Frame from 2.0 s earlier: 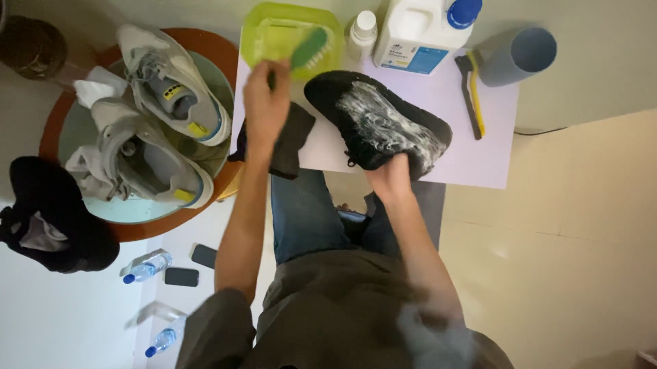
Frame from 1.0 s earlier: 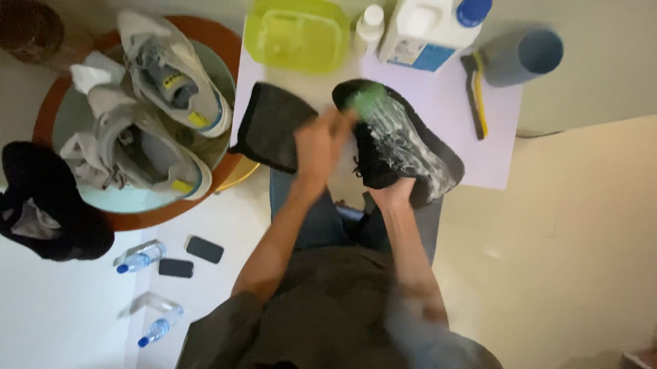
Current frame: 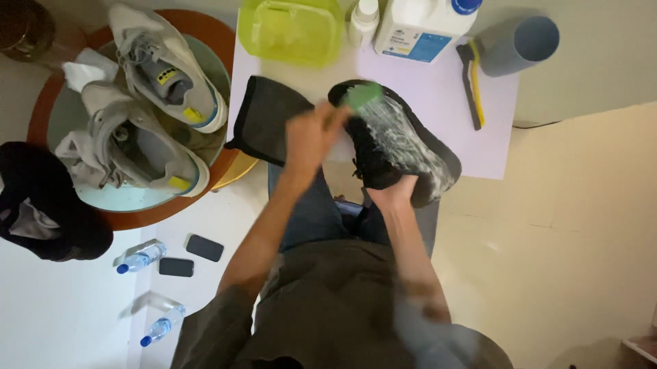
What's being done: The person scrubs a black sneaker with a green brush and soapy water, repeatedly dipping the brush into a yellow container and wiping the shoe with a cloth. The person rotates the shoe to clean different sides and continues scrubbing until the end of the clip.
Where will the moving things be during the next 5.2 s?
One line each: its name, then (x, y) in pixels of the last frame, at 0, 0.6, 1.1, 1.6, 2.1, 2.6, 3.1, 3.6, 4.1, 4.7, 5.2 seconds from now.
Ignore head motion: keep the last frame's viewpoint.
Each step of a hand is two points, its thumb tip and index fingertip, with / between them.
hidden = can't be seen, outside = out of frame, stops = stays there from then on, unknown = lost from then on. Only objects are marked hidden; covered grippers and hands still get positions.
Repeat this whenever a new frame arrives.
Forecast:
black sneaker: (396, 140) (397, 144) (398, 141) (400, 137) (399, 137) (396, 133) (400, 125) (400, 124) (404, 133) (402, 140) (401, 148)
green scrub brush: (355, 100) (395, 149) (364, 123) (338, 106) (342, 119) (346, 128) (352, 120) (346, 124) (337, 59) (339, 69) (330, 76)
left hand: (359, 122)/(338, 134) (379, 148)/(360, 151) (361, 137)/(342, 148) (336, 125)/(326, 139) (334, 127)/(321, 142) (338, 131)/(329, 152) (341, 129)/(337, 151) (335, 131)/(333, 154) (342, 84)/(333, 74) (345, 93)/(348, 88) (328, 100)/(334, 99)
right hand: (374, 163)/(364, 143) (375, 165)/(367, 147) (383, 163)/(375, 146) (382, 157)/(376, 143) (380, 150)/(375, 137) (385, 138)/(380, 127) (383, 133)/(380, 124) (389, 129)/(386, 121) (393, 159)/(393, 149) (440, 183)/(434, 163) (381, 95)/(374, 94)

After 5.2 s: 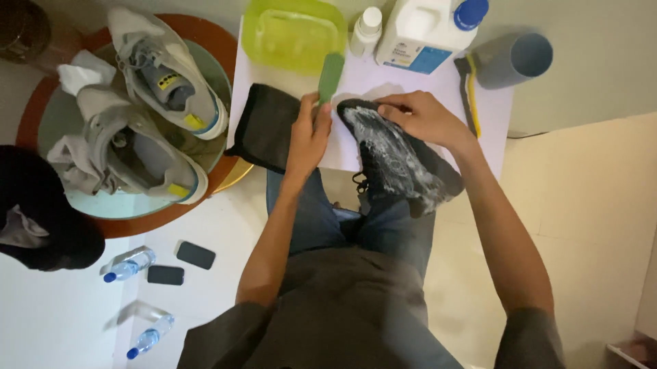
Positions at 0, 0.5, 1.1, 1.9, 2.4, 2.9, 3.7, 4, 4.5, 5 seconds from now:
black sneaker: (397, 156) (395, 156) (397, 158) (409, 160) (409, 161) (405, 171) (392, 164) (390, 160) (392, 141) (384, 130)
green scrub brush: (327, 84) (338, 125) (410, 191) (394, 147) (349, 119) (351, 128) (334, 104) (379, 159) (343, 112) (340, 108)
left hand: (325, 107)/(331, 106) (321, 140)/(329, 141) (400, 175)/(371, 186) (386, 123)/(374, 128) (342, 102)/(333, 116) (343, 113)/(343, 120) (321, 103)/(316, 115) (366, 141)/(361, 142) (330, 103)/(327, 111) (328, 103)/(325, 114)
right hand: (379, 104)/(371, 103) (433, 171)/(464, 124) (401, 217)/(471, 171) (397, 204)/(475, 146) (402, 205)/(473, 156) (400, 215)/(477, 175) (391, 213)/(456, 183) (388, 208)/(451, 178) (394, 183)/(453, 147) (392, 175)/(447, 136)

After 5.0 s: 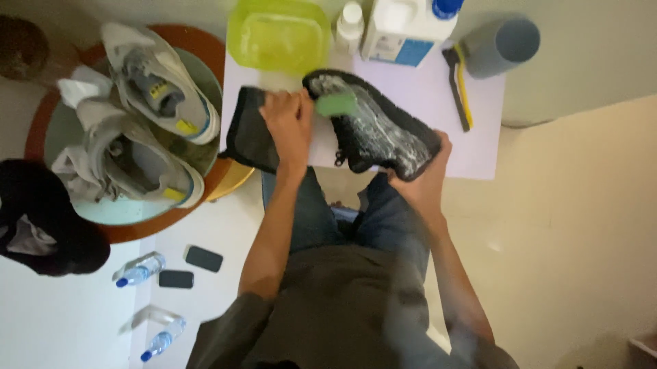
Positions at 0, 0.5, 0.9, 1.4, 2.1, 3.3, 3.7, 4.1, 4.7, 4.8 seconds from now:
black sneaker: (374, 125) (372, 125) (371, 118) (373, 120) (373, 120) (372, 116) (376, 121) (379, 120) (385, 135) (388, 135)
green scrub brush: (328, 106) (351, 135) (361, 138) (382, 152) (330, 124) (366, 123) (379, 145) (387, 154) (384, 152) (383, 151)
left hand: (316, 101)/(314, 113) (334, 117)/(328, 136) (345, 122)/(340, 134) (361, 126)/(354, 143) (319, 114)/(317, 126) (355, 100)/(343, 114) (365, 114)/(353, 129) (371, 118)/(362, 131) (369, 107)/(350, 126) (359, 108)/(349, 123)
right hand: (384, 170)/(436, 127) (386, 168)/(436, 123) (389, 163)/(433, 111) (392, 159)/(433, 113) (396, 157)/(435, 110) (390, 159)/(438, 112) (380, 162)/(450, 116) (378, 158)/(456, 111) (372, 165)/(441, 113) (370, 164)/(458, 119)

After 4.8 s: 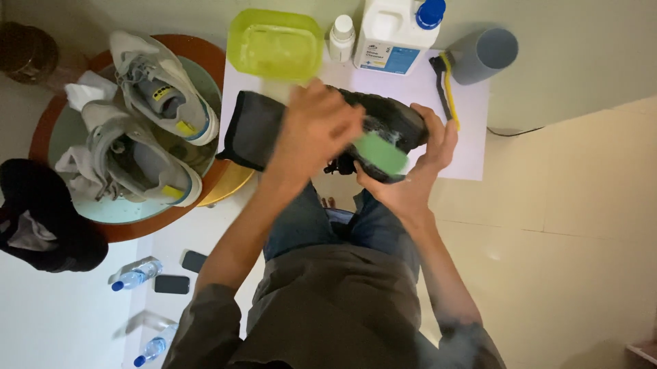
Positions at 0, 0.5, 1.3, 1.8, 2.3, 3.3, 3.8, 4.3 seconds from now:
black sneaker: (375, 131) (368, 137) (384, 134) (380, 135) (381, 135) (380, 132) (376, 136) (387, 140)
green scrub brush: (372, 148) (305, 96) (255, 54) stops
dark gray cloth: (255, 130) (255, 130) (255, 130) (255, 130) (277, 119) (357, 145) (288, 93) (349, 120)
left hand: (349, 108)/(340, 122) (282, 71)/(280, 98) (241, 66)/(229, 46) (297, 137)/(272, 114) (279, 108)/(277, 95) (346, 136)/(350, 122) (268, 86)/(251, 80) (329, 114)/(327, 90)
right hand: (360, 160)/(437, 115) (363, 166)/(430, 122) (400, 170)/(463, 136) (396, 167)/(470, 130) (399, 170)/(468, 132) (375, 169)/(458, 125) (377, 173)/(453, 130) (368, 159)/(466, 116)

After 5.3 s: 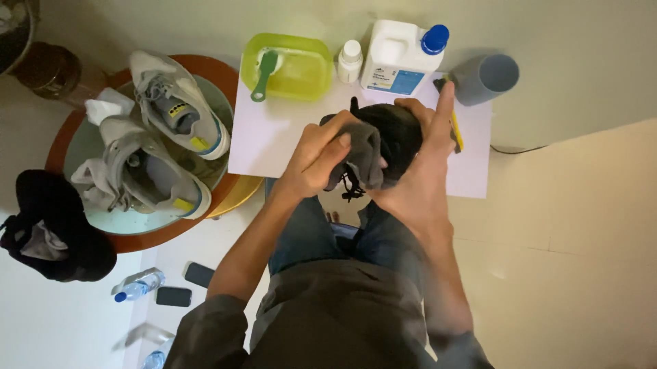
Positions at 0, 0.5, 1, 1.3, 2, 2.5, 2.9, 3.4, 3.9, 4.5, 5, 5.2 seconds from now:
black sneaker: (388, 139) (393, 143) (403, 147) (401, 153) (381, 145) (382, 149) (378, 148) (378, 146) (381, 174) (359, 156) (363, 153) (363, 153)
green scrub brush: (264, 73) (264, 73) (264, 73) (264, 73) (264, 73) (264, 73) (264, 73) (264, 73) (259, 66) (269, 65) (328, 116) (350, 126)
dark gray cloth: (358, 153) (336, 148) (349, 141) (332, 139) (253, 139) (273, 138) (273, 127) stops
left hand: (351, 137)/(369, 141) (326, 124)/(338, 127) (319, 123)/(330, 107) (299, 111)/(323, 101) (222, 134)/(233, 125) (242, 131)/(235, 116) (245, 131)/(230, 112) (259, 84)/(245, 70) (243, 80)/(244, 66) (248, 69)/(248, 72) (307, 110)/(303, 123) (331, 117)/(323, 131)
right hand: (367, 157)/(452, 87) (394, 167)/(493, 90) (406, 164)/(502, 104) (404, 165)/(504, 116) (413, 163)/(478, 124) (425, 164)/(469, 143) (429, 176)/(448, 165) (398, 163)/(397, 167) (404, 145)/(415, 168) (359, 119)/(384, 135) (398, 135)/(394, 117) (413, 193)/(408, 165)

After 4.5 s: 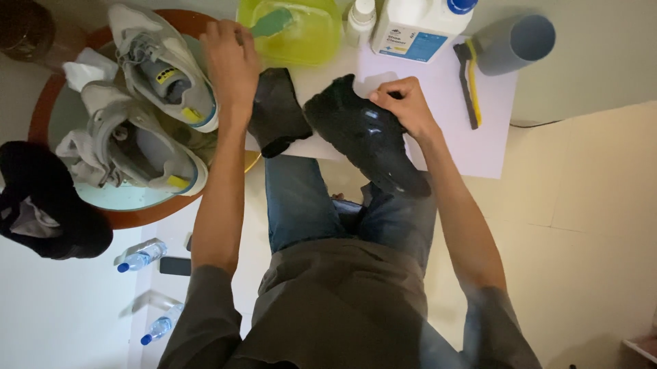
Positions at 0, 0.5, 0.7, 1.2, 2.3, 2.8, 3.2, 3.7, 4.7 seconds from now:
black sneaker: (365, 133) (371, 131) (371, 131) (370, 121) (356, 119) (355, 121) (357, 120) (352, 119) (348, 121)
green scrub brush: (266, 26) (333, 88) (358, 101) (363, 121) (304, 112) (296, 111) (291, 108) (303, 112) (332, 137)
left hand: (241, 30)/(241, 34) (310, 81)/(304, 96) (336, 89)/(327, 105) (345, 100)/(330, 125) (278, 102)/(279, 123) (277, 107)/(280, 115) (269, 105)/(273, 117) (282, 108)/(286, 118) (312, 130)/(310, 143)
right hand: (367, 92)/(394, 110) (410, 111)/(406, 89) (423, 176)/(419, 144) (399, 169)/(422, 132) (387, 171)/(415, 130) (388, 168)/(418, 130) (390, 167)/(418, 132) (381, 170)/(413, 132) (370, 175)/(405, 133)

